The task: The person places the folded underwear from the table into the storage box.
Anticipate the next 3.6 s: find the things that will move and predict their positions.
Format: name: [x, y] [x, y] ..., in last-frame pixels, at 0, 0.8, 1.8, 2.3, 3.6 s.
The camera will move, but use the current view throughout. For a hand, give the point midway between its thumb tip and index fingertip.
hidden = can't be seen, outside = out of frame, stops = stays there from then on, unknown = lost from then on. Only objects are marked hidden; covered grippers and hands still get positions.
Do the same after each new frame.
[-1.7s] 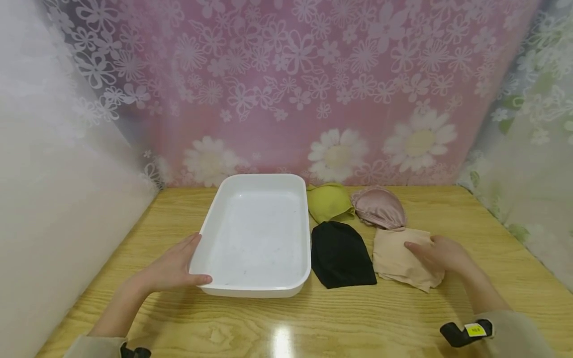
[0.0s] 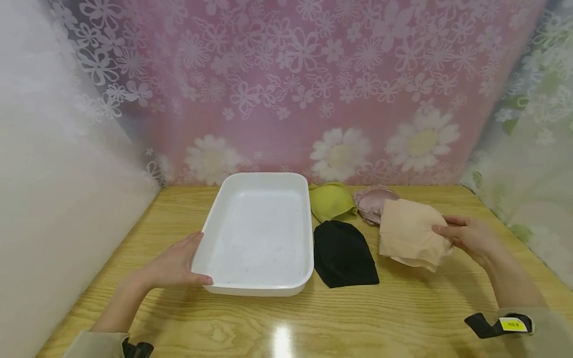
beige folded bra: [413, 234] [329, 190] [263, 196] [267, 204] [263, 210]
right hand: [439, 220] [354, 174] [282, 184] [288, 192] [293, 182]

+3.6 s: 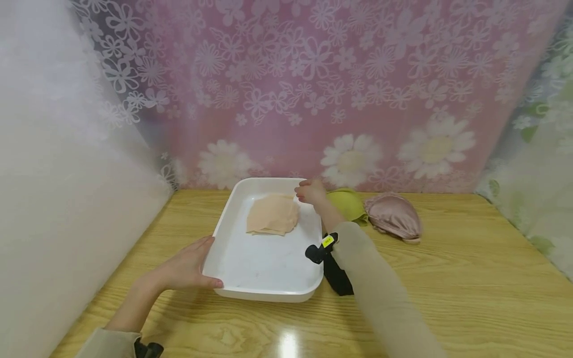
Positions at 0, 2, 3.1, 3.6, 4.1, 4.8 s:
pink satin folded bra: [394, 217] [394, 215] [391, 216] [394, 210] [385, 194] [364, 160]
right hand: [304, 187] [414, 208] [410, 209] [417, 202] unknown

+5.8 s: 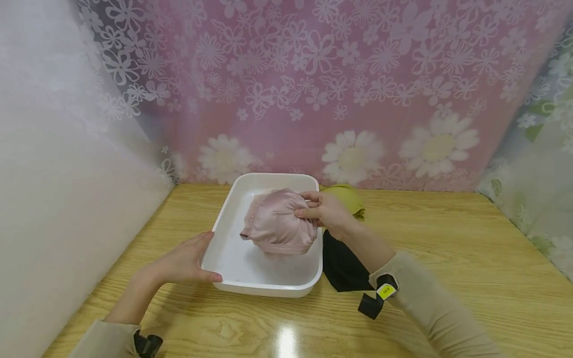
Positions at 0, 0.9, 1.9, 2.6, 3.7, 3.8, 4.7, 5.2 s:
pink satin folded bra: [279, 221] [262, 257] stops
black folded bra: [345, 266] [345, 266] [345, 266] [345, 266] [345, 266] [345, 266] [358, 260] [357, 258]
right hand: [300, 203] [281, 242] [285, 241] [316, 209] [375, 237] [375, 240] [371, 249] [372, 250]

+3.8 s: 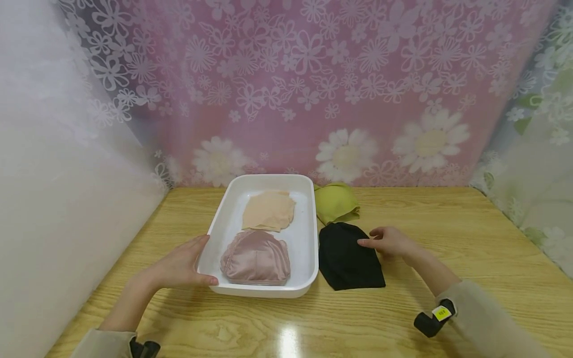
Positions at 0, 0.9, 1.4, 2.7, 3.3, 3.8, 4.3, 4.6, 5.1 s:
black folded bra: [349, 257] [347, 258] [346, 256] [354, 219] [331, 176] [286, 187] [267, 200] [265, 197] [267, 208]
right hand: [369, 238] [366, 247] [367, 247] [382, 201] [354, 152] [303, 155] [280, 171] [279, 170] [291, 200]

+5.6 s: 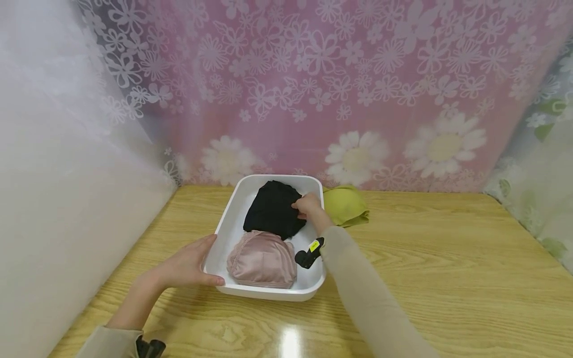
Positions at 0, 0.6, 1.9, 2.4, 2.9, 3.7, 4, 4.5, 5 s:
right hand: [302, 204] [308, 191] [377, 188] [373, 196] [365, 196] [352, 204] [352, 204] [359, 205] [365, 199]

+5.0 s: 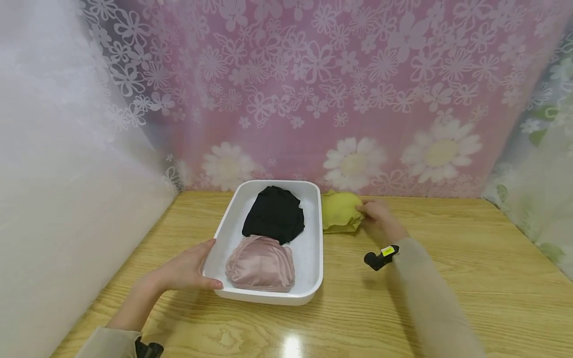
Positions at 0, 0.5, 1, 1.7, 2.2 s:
yellow-green folded bra: [341, 212] [365, 205] [356, 196] [297, 204] hidden
right hand: [362, 204] [390, 198] [382, 190] [327, 195] unknown

